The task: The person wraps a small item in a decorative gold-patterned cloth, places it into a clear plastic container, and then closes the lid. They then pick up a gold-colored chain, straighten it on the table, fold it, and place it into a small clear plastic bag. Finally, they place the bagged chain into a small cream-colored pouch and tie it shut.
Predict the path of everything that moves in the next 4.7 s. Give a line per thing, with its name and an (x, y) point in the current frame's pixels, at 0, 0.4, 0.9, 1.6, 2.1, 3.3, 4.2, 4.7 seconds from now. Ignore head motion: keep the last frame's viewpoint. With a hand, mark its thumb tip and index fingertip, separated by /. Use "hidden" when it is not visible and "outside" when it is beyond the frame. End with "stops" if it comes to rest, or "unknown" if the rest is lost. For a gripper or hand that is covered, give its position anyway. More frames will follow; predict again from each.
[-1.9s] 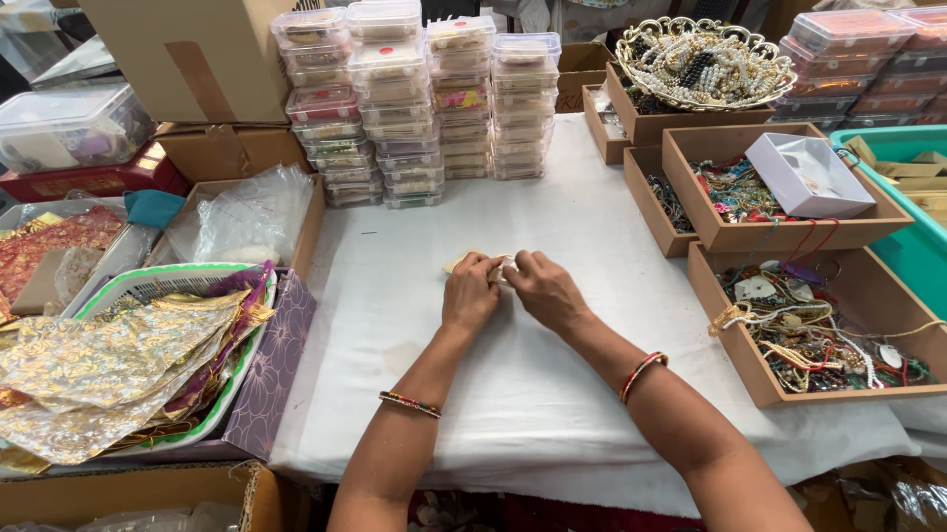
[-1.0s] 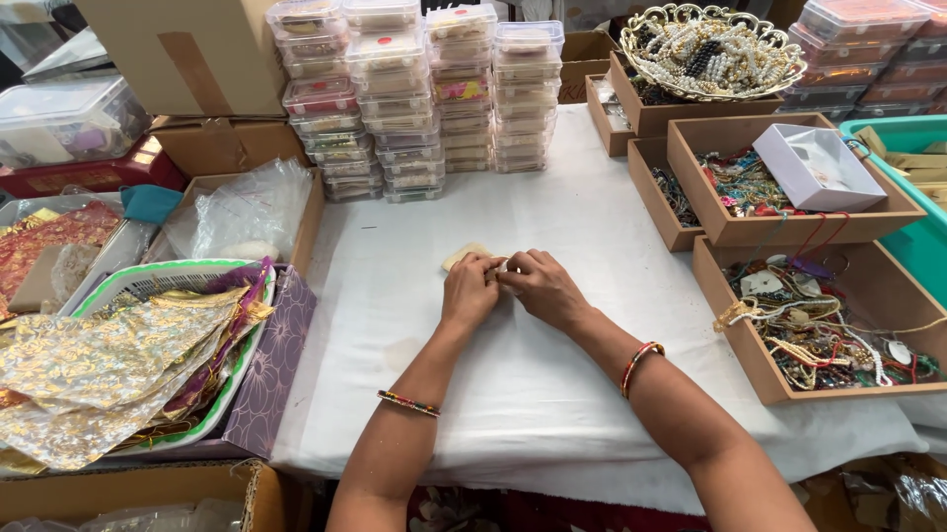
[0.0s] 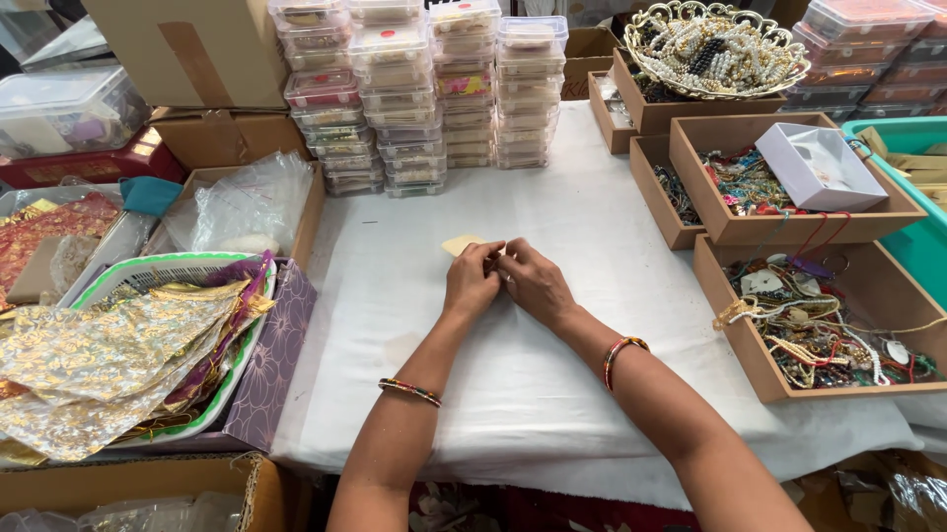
small cream drawstring pouch: (465, 247) (484, 232) (482, 228) (471, 230) (480, 229) (481, 242) (513, 256) (508, 252)
small clear plastic bag with gold chain: (507, 259) (508, 257) (507, 260) (504, 265) (494, 274) hidden hidden hidden
left hand: (492, 269)/(503, 244) (490, 252)/(473, 223) (491, 244)/(492, 236) (473, 235)/(487, 233) (470, 237)/(490, 224) (474, 236)/(510, 233) (500, 277)/(485, 243) (499, 271)/(498, 261)
right hand: (502, 272)/(499, 261) (515, 267)/(512, 248) (506, 264)/(498, 261) (510, 263)/(502, 252) (506, 265)/(501, 252) (508, 261)/(501, 248) (525, 272)/(524, 257) (517, 268)/(521, 259)

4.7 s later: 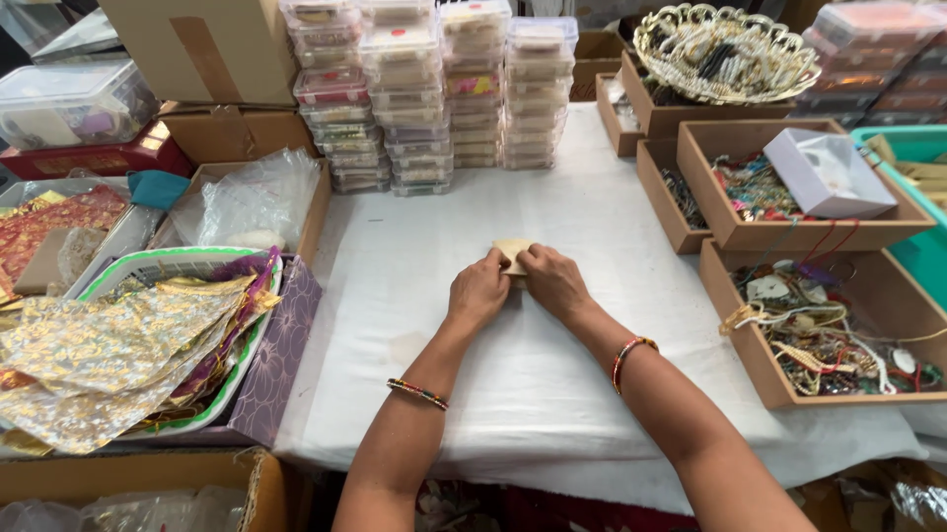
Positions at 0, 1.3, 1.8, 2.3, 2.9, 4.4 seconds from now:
left hand: (503, 273)/(502, 263) (511, 278)/(510, 263) (505, 293)/(518, 283) (483, 291)/(485, 279) (512, 284)/(508, 268) (512, 273)/(513, 267)
right hand: (521, 270)/(526, 261) (529, 274)/(530, 263) (541, 264)/(543, 260) (516, 285)/(512, 277) (519, 281)/(526, 258) (521, 285)/(519, 279)

